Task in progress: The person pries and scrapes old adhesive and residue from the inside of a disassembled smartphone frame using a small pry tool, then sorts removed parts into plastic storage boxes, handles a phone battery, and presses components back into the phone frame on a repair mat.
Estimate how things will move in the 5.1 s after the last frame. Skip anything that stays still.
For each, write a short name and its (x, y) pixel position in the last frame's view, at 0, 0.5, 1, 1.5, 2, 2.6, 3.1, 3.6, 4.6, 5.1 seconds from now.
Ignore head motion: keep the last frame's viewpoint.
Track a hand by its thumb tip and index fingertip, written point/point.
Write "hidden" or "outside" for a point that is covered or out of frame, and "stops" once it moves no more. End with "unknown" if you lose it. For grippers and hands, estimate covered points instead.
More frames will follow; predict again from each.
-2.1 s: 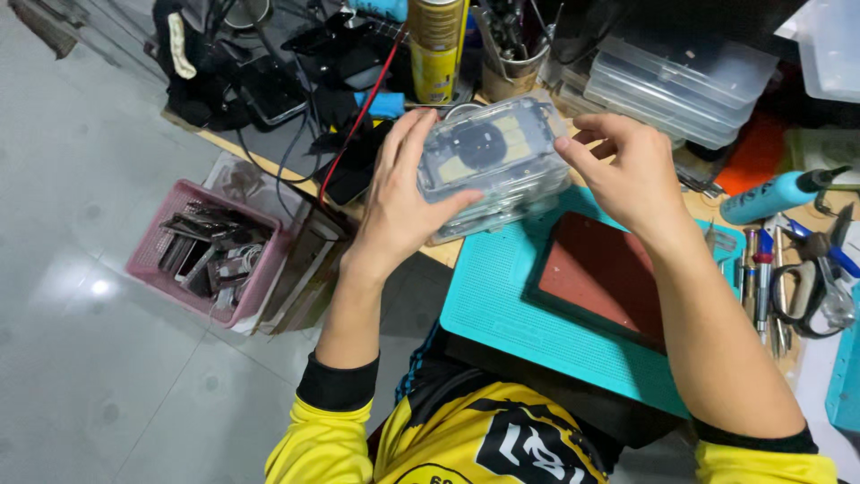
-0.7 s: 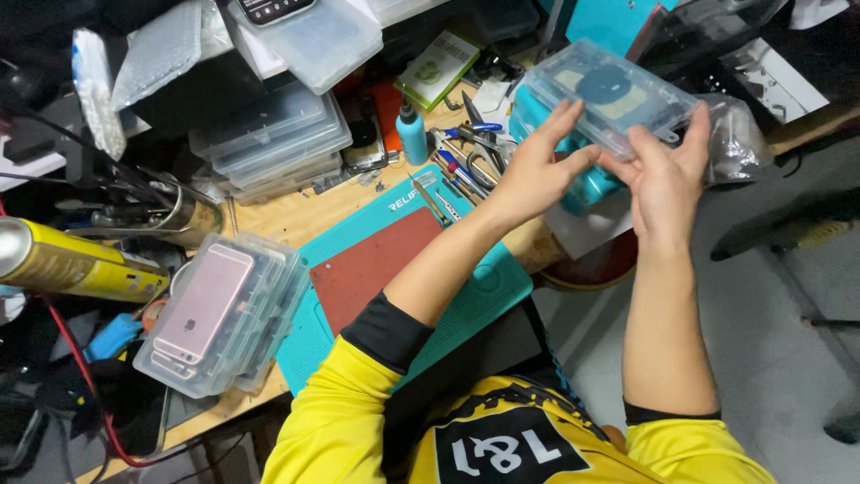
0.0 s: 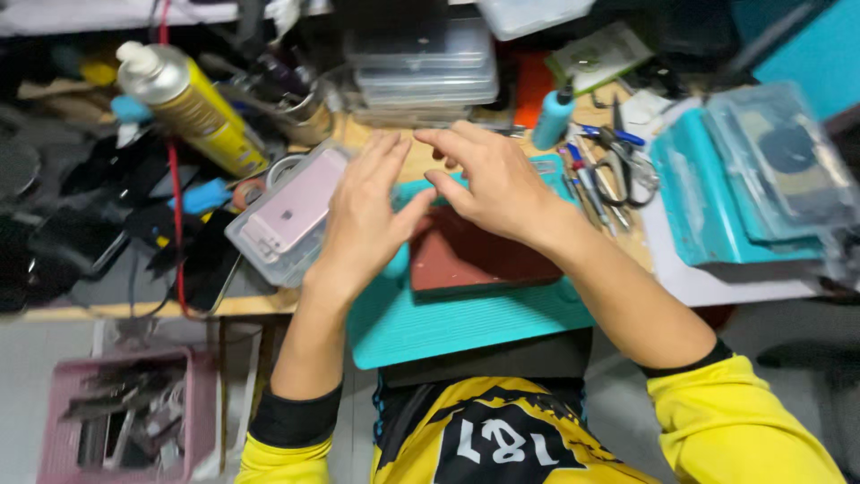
clear plastic box with pink phone: (289, 211) (279, 193) (313, 132) (540, 106) (774, 137) (776, 184) stops
clear plastic box with dark blue phone: hidden hidden (333, 205) (416, 132) (621, 165) (743, 137) (780, 142) stops
clear plastic box with silver phone: hidden hidden hidden (306, 226) (306, 226) (306, 226) (306, 226) (347, 222) (501, 100) (796, 103)
clear hinged plastic box with phone parts: hidden hidden hidden hidden (358, 248) (358, 248) (358, 248) (358, 248) (336, 185) (473, 142)
black phone battery: hidden hidden hidden hidden hidden hidden hidden hidden (323, 195) (419, 208)
disassembled phone frame with round coil: hidden hidden hidden hidden hidden hidden hidden hidden (350, 183) (440, 198)
left hand: (431, 196)/(407, 139) (325, 239)/(268, 161) (344, 241)/(260, 161) (415, 198)/(394, 99) (585, 228)/(657, 90) (632, 204)/(686, 53) (432, 200)/(408, 135) (327, 266)/(277, 196) (346, 240)/(294, 174) (437, 167)/(469, 158)
right hand: (438, 179)/(426, 131) (356, 218)/(279, 156) (376, 191)/(324, 95) (549, 181)/(557, 79) (734, 182)/(825, 115) (733, 193)/(805, 110) (584, 183)/(607, 122) (383, 235)/(306, 182) (528, 162)/(517, 67) (769, 175)/(774, 138)

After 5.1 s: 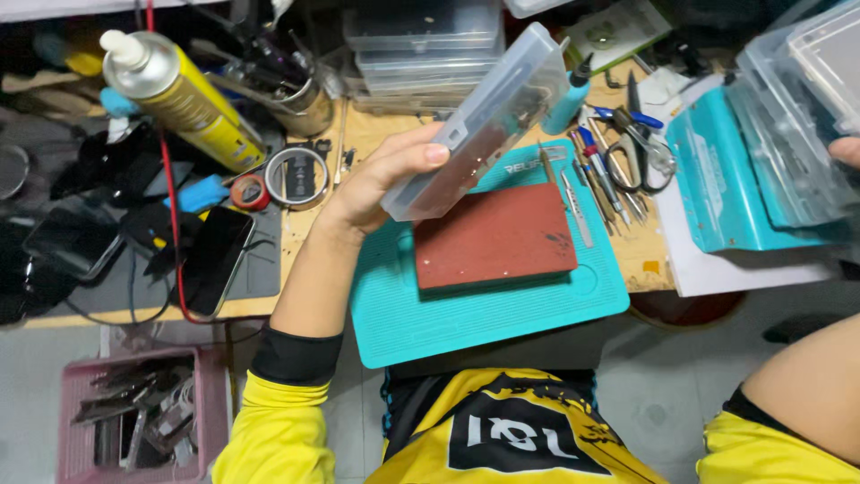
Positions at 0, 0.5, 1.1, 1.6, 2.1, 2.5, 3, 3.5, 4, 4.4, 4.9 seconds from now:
clear plastic box with silver phone: (833, 67) outside outside outside hidden hidden hidden hidden hidden hidden hidden
clear hinged plastic box with phone parts: (477, 124) (546, 201) (519, 233) (508, 226) (511, 229) (505, 235) stops
black phone battery: (419, 198) (521, 208) (499, 217) (480, 223) (497, 213) (495, 234) (506, 179) (509, 163) (509, 156) (500, 148) (498, 143)
disassembled phone frame with round coil: (442, 185) (531, 198) (500, 223) (499, 235) stops
left hand: (437, 154)/(473, 142) (520, 252)/(519, 176) (490, 276)/(501, 200) (435, 169)/(414, 106) (485, 234)/(482, 197) (485, 222)/(471, 213) (494, 166)/(501, 162) (473, 182)/(471, 160) (456, 160)/(455, 120) (466, 153)/(462, 105) (414, 131)/(395, 95)
right hand: (801, 149)/(805, 108) (694, 215)/(735, 152) (525, 272)/(525, 251) (492, 112)/(496, 91) (561, 115)/(549, 95) (566, 212)/(567, 191) (545, 162)/(537, 148) (562, 154)/(558, 141) (559, 157)/(559, 144) (563, 150)/(555, 125) (536, 141)/(532, 127)

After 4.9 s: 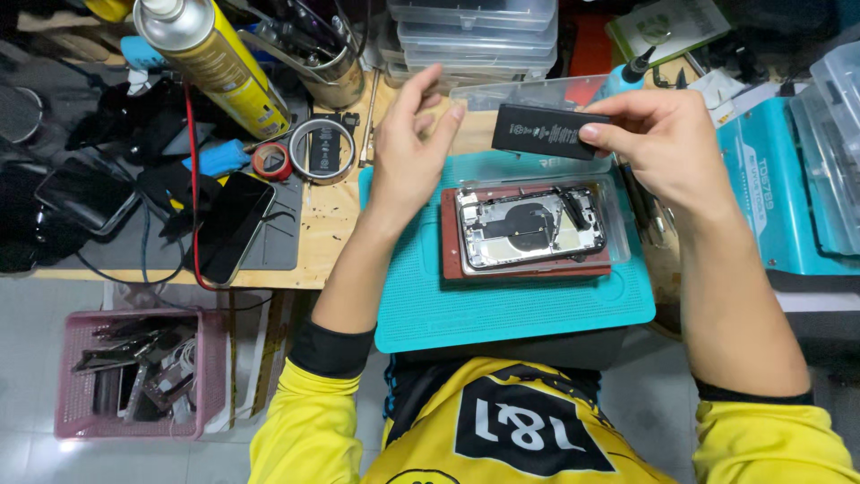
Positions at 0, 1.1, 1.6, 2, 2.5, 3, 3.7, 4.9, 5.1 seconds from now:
black phone battery: (548, 132) (507, 161) (515, 164) (518, 161) (549, 127) (554, 113) (562, 119) (504, 147) (531, 165)
left hand: (458, 111)/(442, 71) (462, 129)/(467, 98) (494, 172)/(502, 143) (508, 173)/(511, 135) (540, 130)/(532, 113) (544, 127)/(538, 106) (528, 140)/(549, 113) (465, 134)/(456, 97) (510, 141)/(506, 98)
right hand: (586, 133)/(582, 117) (601, 207)/(604, 198) (600, 216)/(606, 216) (603, 217)/(605, 218) (597, 162)/(587, 159) (596, 153)/(599, 139) (624, 137)/(644, 103) (540, 137)/(541, 117) (565, 140)/(563, 126)

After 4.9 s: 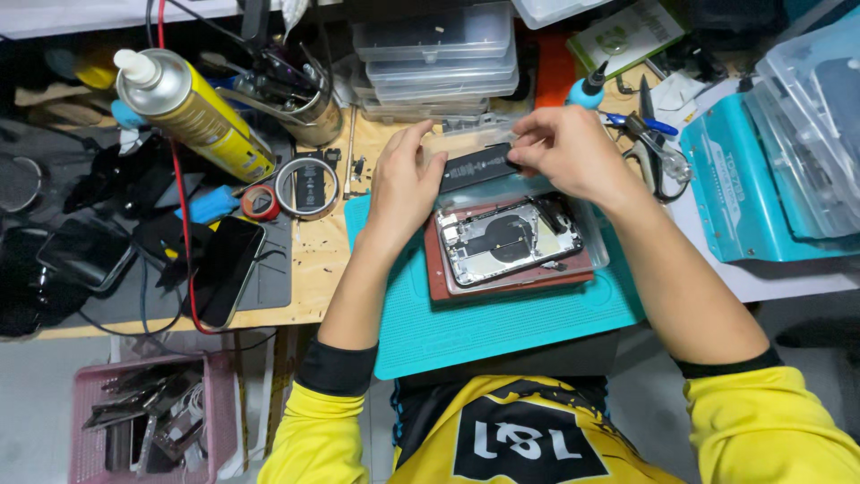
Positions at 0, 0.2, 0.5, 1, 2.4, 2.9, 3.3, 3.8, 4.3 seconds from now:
black phone battery: (478, 167) (504, 182) (504, 182) (504, 182) (504, 182) (504, 182) hidden hidden hidden
disassembled phone frame with round coil: (509, 238) (509, 238) (527, 246) (529, 243) (522, 249) (527, 253) (520, 246) (504, 200) (495, 177)
narrow black logic board: (551, 215) (551, 215) (551, 215) (551, 215) (553, 228) (563, 210) (571, 195) (581, 175) (585, 201)
left hand: (443, 156)/(431, 123) (485, 159)/(476, 120) (551, 221)/(551, 187) (534, 274)/(527, 216) (526, 207)/(526, 202) (525, 211)/(527, 206) (513, 203)/(520, 193) (479, 182)/(494, 162) (465, 176)/(465, 144)
right hand: (516, 152)/(515, 133) (539, 153)/(536, 140) (602, 174)/(598, 162) (583, 225)/(584, 219) (566, 214)/(565, 208) (552, 241)/(571, 223) (544, 229)/(564, 210) (585, 179)/(587, 170) (553, 207)/(564, 191)

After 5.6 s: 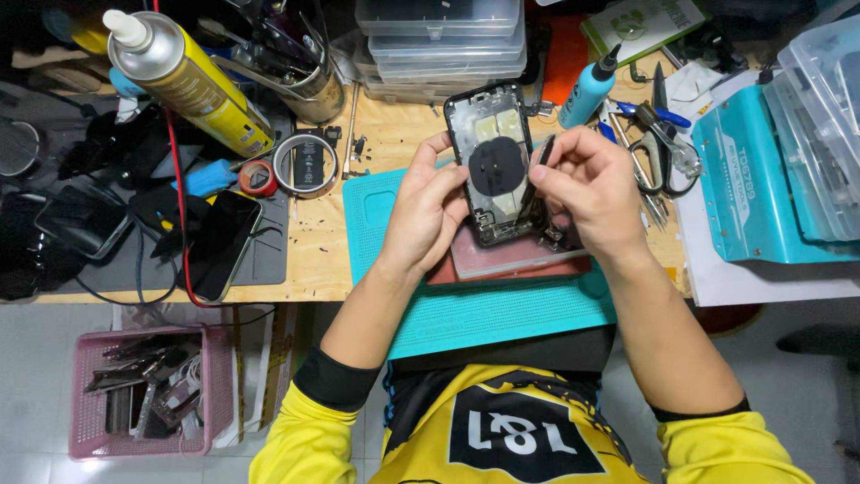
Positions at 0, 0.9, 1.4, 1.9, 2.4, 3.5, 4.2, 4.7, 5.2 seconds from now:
clear hinged plastic box with phone parts: (521, 242) (521, 242) (521, 242) (521, 242) (521, 242) (521, 242) (525, 229) (530, 227) (511, 234)
disassembled phone frame with round coil: (493, 164) (498, 180) (488, 180) (487, 182) (487, 169) (512, 180) (478, 154) (468, 154) (452, 157)
narrow black logic board: (542, 164) (575, 146) (556, 162) (532, 163) (551, 146) (530, 198) (577, 189) (596, 167) (586, 192)
small square metal bracket: hidden hidden hidden (471, 177) (462, 169) hidden hidden (472, 254) (472, 254)
left hand: (463, 168)/(465, 133) (478, 222)/(495, 115) (459, 165)/(456, 112) (454, 153)/(453, 117) (442, 152)/(437, 122) (470, 176)/(478, 134) (436, 170)/(435, 130) (424, 173)/(424, 132) (399, 170)/(405, 130)
right hand: (537, 169)/(552, 165) (576, 157)/(591, 131) (558, 168)/(572, 159) (530, 177)/(546, 157) (560, 165)/(577, 162) (498, 181)/(501, 162) (544, 200)/(538, 190) (575, 174)/(575, 155) (570, 192)/(571, 173)

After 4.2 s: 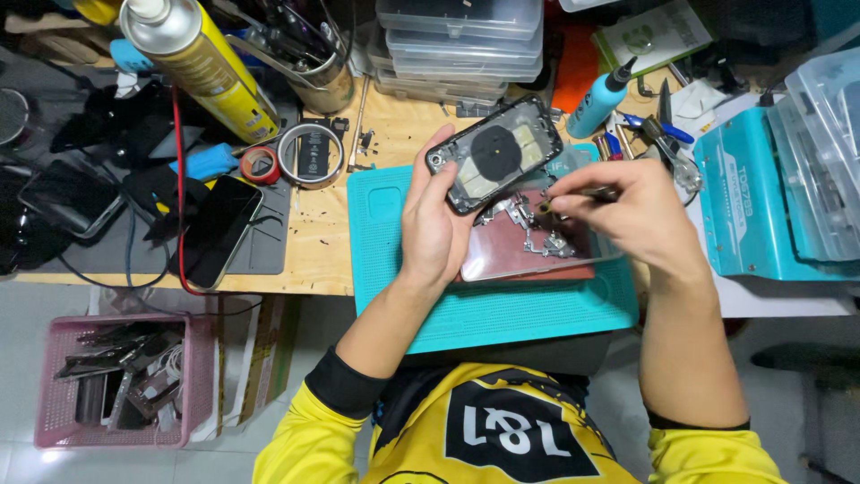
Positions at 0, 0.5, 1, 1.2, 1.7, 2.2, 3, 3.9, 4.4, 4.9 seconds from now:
clear hinged plastic box with phone parts: (537, 231) (541, 229) (519, 237) stops
disassembled phone frame with round coil: (494, 153) (485, 153) (468, 154) (478, 142) (516, 148) (519, 155) (522, 153) (523, 160) stops
narrow black logic board: (591, 195) (611, 174) (598, 199) (611, 173) (555, 153) (507, 134) (506, 130) (509, 137) stops
left hand: (451, 166)/(452, 126) (439, 169)/(441, 127) (415, 164)/(423, 124) (418, 150)/(432, 112) (461, 144)/(482, 106) (481, 151)/(496, 104) (486, 153)/(503, 105) (487, 162)/(504, 111) (488, 167)/(506, 116) (491, 165)/(511, 115)
right hand: (558, 204)/(552, 193) (589, 180)/(590, 161) (582, 197)/(584, 179) (590, 180)/(594, 154) (572, 163)/(560, 132) (536, 158)/(527, 123) (524, 151)/(517, 134) (530, 157)/(531, 143) stops

